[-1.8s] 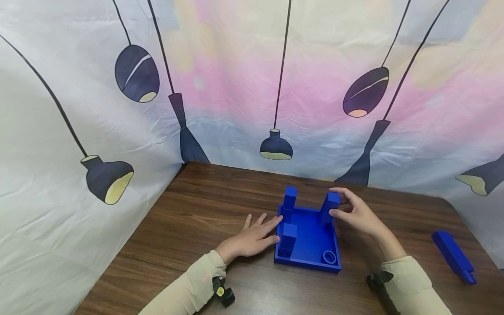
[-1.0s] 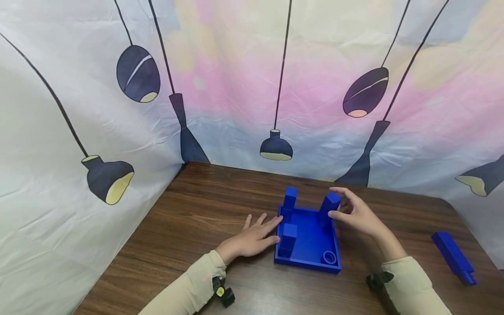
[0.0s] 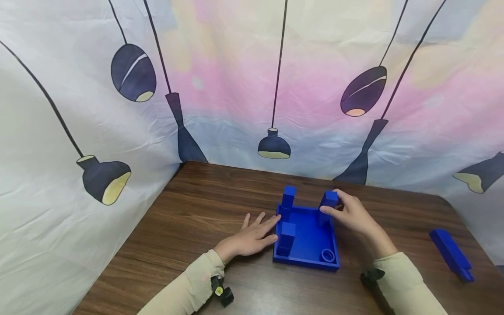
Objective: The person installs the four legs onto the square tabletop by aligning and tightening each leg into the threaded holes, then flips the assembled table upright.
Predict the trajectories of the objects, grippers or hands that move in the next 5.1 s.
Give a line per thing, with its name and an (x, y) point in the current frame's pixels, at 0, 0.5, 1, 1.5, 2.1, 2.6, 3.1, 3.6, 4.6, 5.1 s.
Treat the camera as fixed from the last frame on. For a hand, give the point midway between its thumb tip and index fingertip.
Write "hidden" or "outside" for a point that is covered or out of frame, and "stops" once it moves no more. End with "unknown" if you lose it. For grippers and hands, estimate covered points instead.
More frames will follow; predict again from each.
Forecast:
right hand: (319, 206) (318, 207) (318, 205) (328, 194) (364, 192) (378, 195) (392, 200) (404, 206) unknown

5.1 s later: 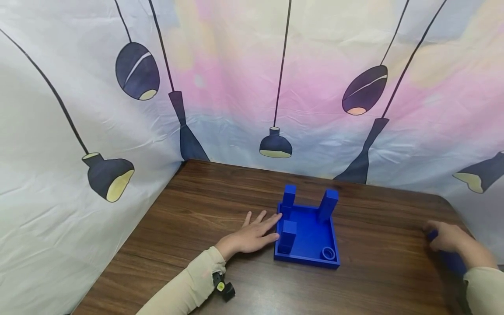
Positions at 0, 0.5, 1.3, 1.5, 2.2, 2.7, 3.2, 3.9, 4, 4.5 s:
blue table leg: (448, 251) (446, 252) (413, 235) (408, 235) (394, 235) (377, 236) (362, 234) (347, 235) (346, 235) (342, 239)

